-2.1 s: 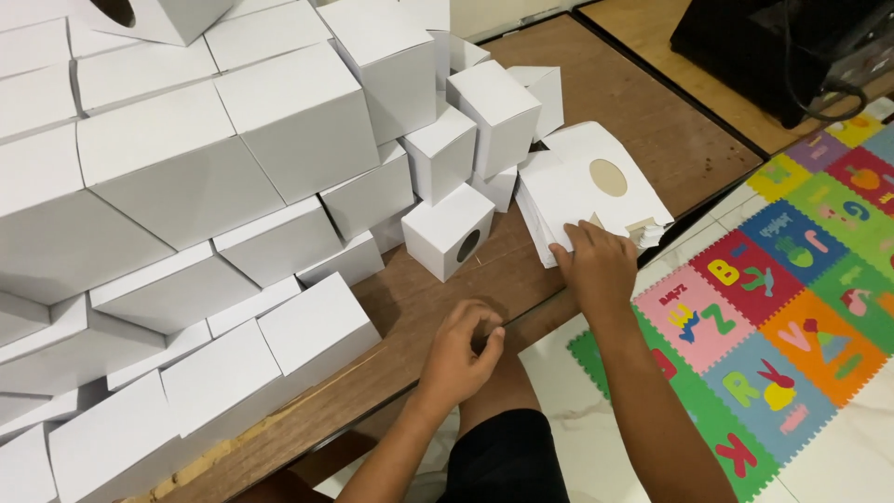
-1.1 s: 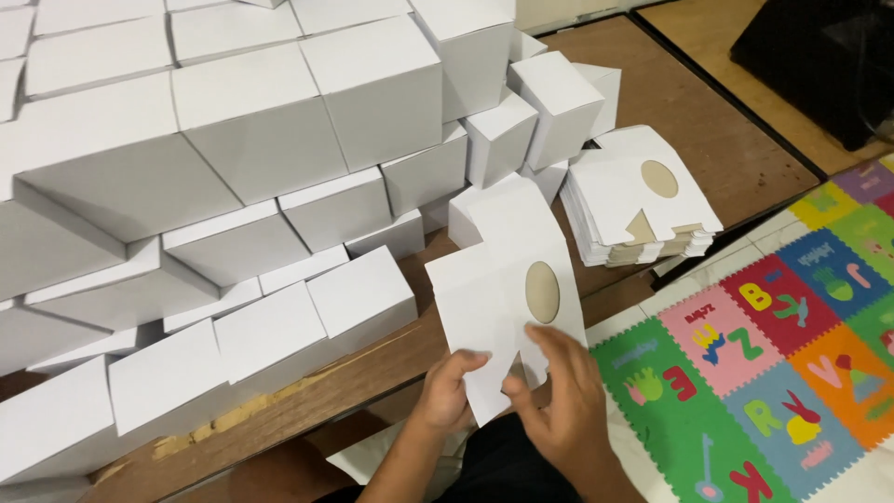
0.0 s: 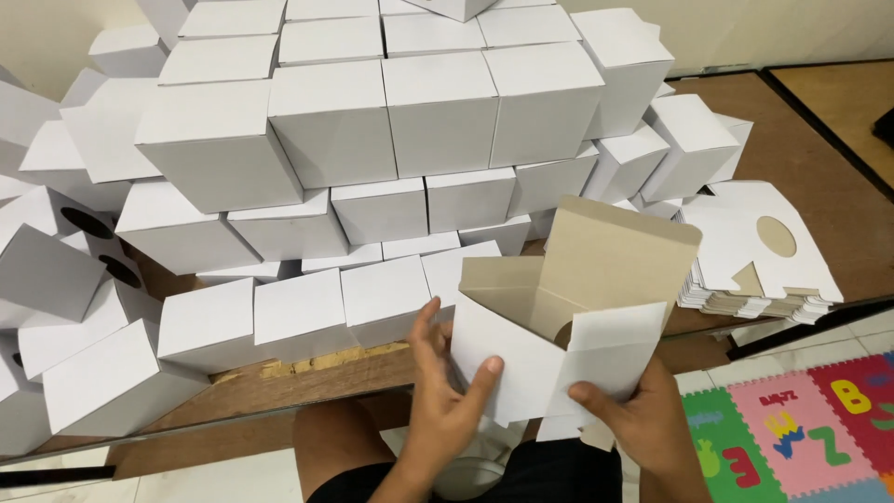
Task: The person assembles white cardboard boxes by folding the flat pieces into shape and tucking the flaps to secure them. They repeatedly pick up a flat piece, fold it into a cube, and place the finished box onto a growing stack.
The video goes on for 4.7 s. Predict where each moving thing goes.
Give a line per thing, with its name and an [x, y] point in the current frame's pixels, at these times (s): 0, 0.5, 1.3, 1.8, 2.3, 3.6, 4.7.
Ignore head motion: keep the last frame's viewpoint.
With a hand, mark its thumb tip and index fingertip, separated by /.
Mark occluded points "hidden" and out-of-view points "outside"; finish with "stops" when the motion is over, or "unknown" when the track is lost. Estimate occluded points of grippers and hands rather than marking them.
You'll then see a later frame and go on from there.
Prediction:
white cardboard box with oval window: [556, 328] [532, 337] [556, 283] [519, 328] [513, 327] [517, 284] [541, 295]
left hand: [493, 360]/[434, 299] [450, 356]/[471, 331] [497, 379]/[421, 265] [463, 336]/[484, 307] [507, 342]/[506, 322] [477, 280]/[476, 275] [487, 312]/[508, 300]
right hand: [574, 387]/[594, 356] [567, 345]/[571, 319] [578, 373]/[589, 316] [538, 338]/[558, 315] [519, 344]/[517, 323] [524, 407]/[542, 384] [632, 332]/[614, 257]

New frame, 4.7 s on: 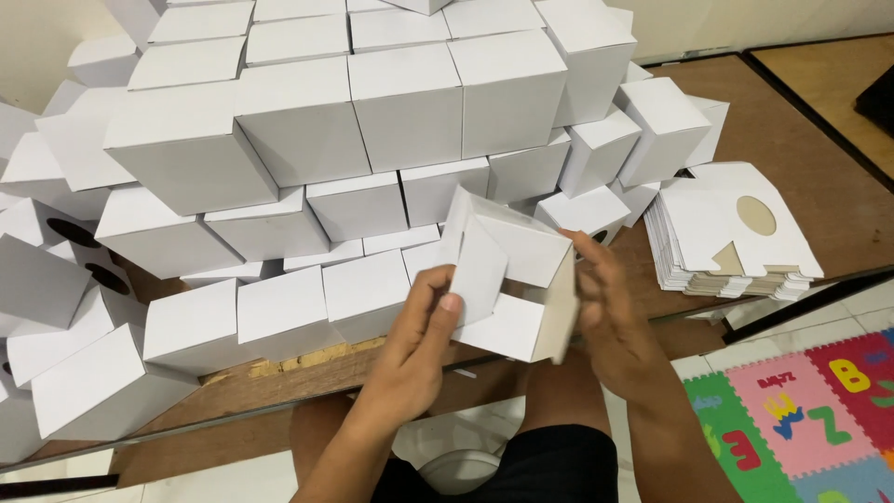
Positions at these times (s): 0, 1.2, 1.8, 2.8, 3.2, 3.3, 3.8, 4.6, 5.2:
white cardboard box with oval window: [506, 279] [485, 278] [494, 277] [502, 264] [449, 259] [444, 260] [447, 250] stops
left hand: [451, 297]/[475, 286] [477, 300]/[480, 326] [483, 311]/[490, 309] [453, 328]/[442, 259] [422, 244]/[415, 222] [414, 247]/[410, 224] [397, 228]/[392, 186] [403, 261]/[396, 203] [396, 255]/[401, 213]
right hand: [592, 310]/[577, 238] [528, 319]/[558, 281] [508, 319]/[553, 253] [502, 331]/[596, 216] [467, 302]/[496, 245] [488, 284]/[492, 256] [481, 230]/[486, 230] [465, 254]/[442, 225] [468, 257]/[441, 251]

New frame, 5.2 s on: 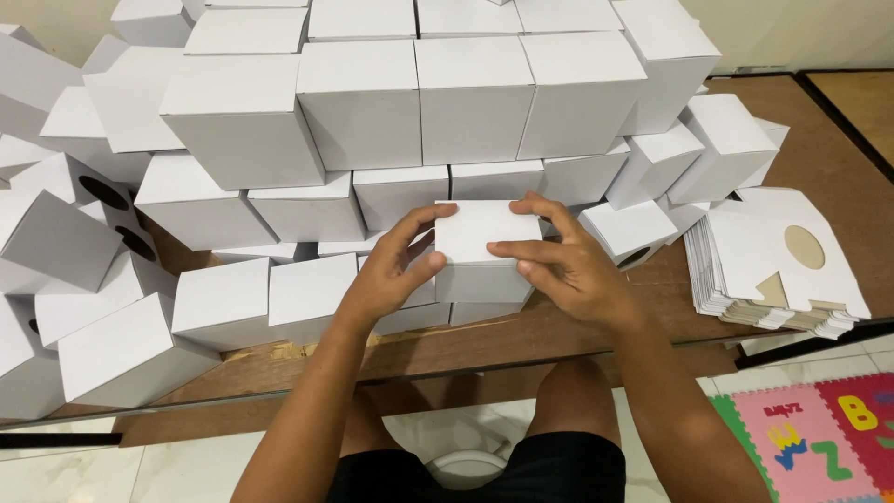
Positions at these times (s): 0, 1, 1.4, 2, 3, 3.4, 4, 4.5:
white cardboard box with oval window: [486, 249] [628, 310] [887, 122] [745, 75] stops
white cardboard box with oval window: [782, 251] [782, 251] [782, 251] [792, 243] [748, 277] [609, 295] [491, 347] [489, 317]
left hand: [451, 256]/[455, 211] [630, 290]/[638, 238] [674, 327]/[675, 310] [731, 261]/[711, 256] [714, 294]/[717, 270] [586, 362]/[592, 305] [451, 387]/[413, 291] [422, 306]/[437, 295]
right hand: [522, 265]/[494, 255] [647, 370]/[717, 260] [866, 156]/outside [711, 277]/[759, 258] [711, 368]/[758, 315] [603, 368]/[638, 308] [534, 417]/[531, 342] [538, 326]/[533, 295]

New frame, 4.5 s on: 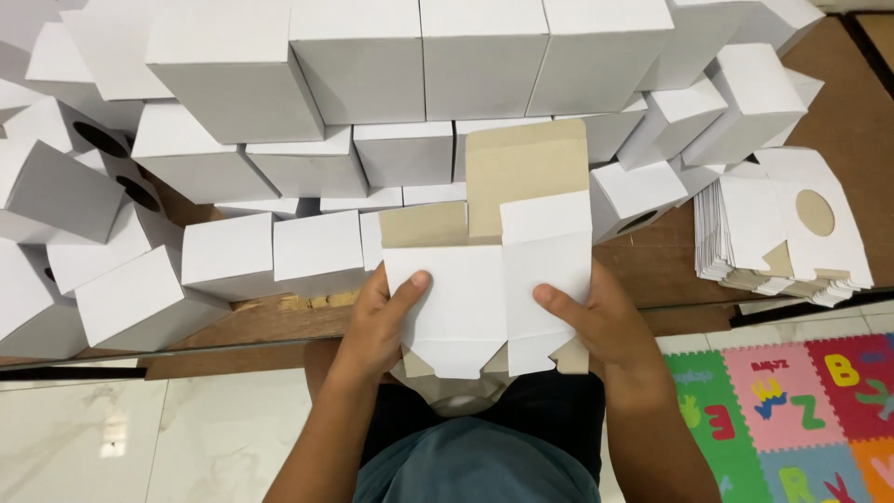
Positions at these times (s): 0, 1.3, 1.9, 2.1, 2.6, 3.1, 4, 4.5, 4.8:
white cardboard box with oval window: [489, 279] [500, 292] [495, 313] [494, 300] [497, 282] [505, 275] [496, 232] [485, 243] [486, 255]
left hand: [423, 269]/[439, 257] [465, 343]/[476, 266] [477, 324]/[485, 267] [472, 301]/[480, 278] [486, 285]/[489, 286] [501, 296]/[504, 293] [498, 248]/[480, 268] [471, 242]/[467, 273] [467, 254]/[486, 281]
right hand: [537, 290]/[533, 258] [507, 332]/[500, 256] [500, 305]/[488, 281] [499, 299]/[484, 263] [549, 315]/[543, 230] [550, 298]/[545, 225] [513, 302]/[534, 264] [573, 328]/[596, 268] [591, 285]/[574, 229]

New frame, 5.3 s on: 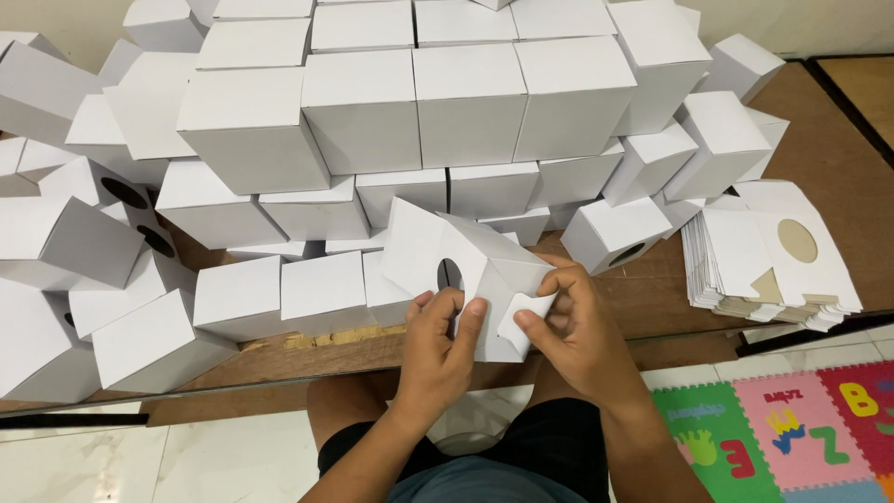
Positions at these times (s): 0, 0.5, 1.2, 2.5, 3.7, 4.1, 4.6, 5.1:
white cardboard box with oval window: [478, 282] [487, 287] [523, 312] [477, 247] [478, 245] [479, 247] [578, 257] [835, 238]
white cardboard box with oval window: [777, 247] [777, 247] [777, 247] [777, 247] [777, 247] [777, 247] [777, 247] [745, 238]
left hand: [478, 304]/[474, 331] [486, 323]/[476, 331] [488, 388]/[476, 387] [439, 241]/[428, 210] [439, 253]/[435, 208] [452, 267]/[436, 212] [558, 260]/[549, 202] [750, 284]/[719, 287]
right hand: [522, 316]/[543, 297] [507, 331]/[556, 254] [594, 326]/[515, 307] [569, 209]/[554, 166] [497, 271]/[474, 252] [493, 276]/[472, 250] [583, 316]/[657, 225] [793, 264]/outside

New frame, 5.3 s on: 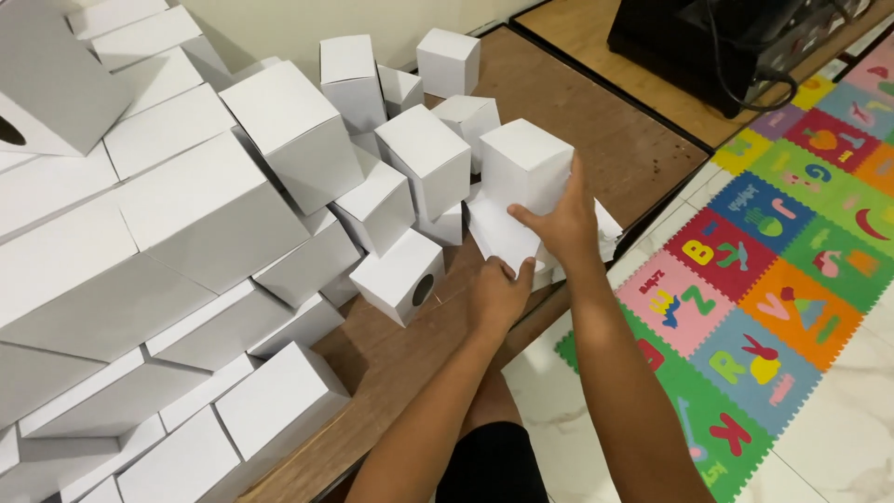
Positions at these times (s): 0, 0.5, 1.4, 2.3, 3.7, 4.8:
white cardboard box with oval window: [525, 170] [438, 91] stops
white cardboard box with oval window: [503, 231] [537, 206] [519, 303] [316, 418] [246, 432] [281, 412]
left hand: [529, 260]/[513, 279] [506, 267]/[500, 285] [427, 364]/[408, 384] outside/[162, 442] outside/[94, 439] [211, 481]/[163, 426]
right hand: [509, 210]/[580, 152] [469, 178]/[488, 146] [580, 334]/[566, 307] [415, 447]/[442, 448] [303, 491]/[316, 355] [356, 501]/[316, 395]

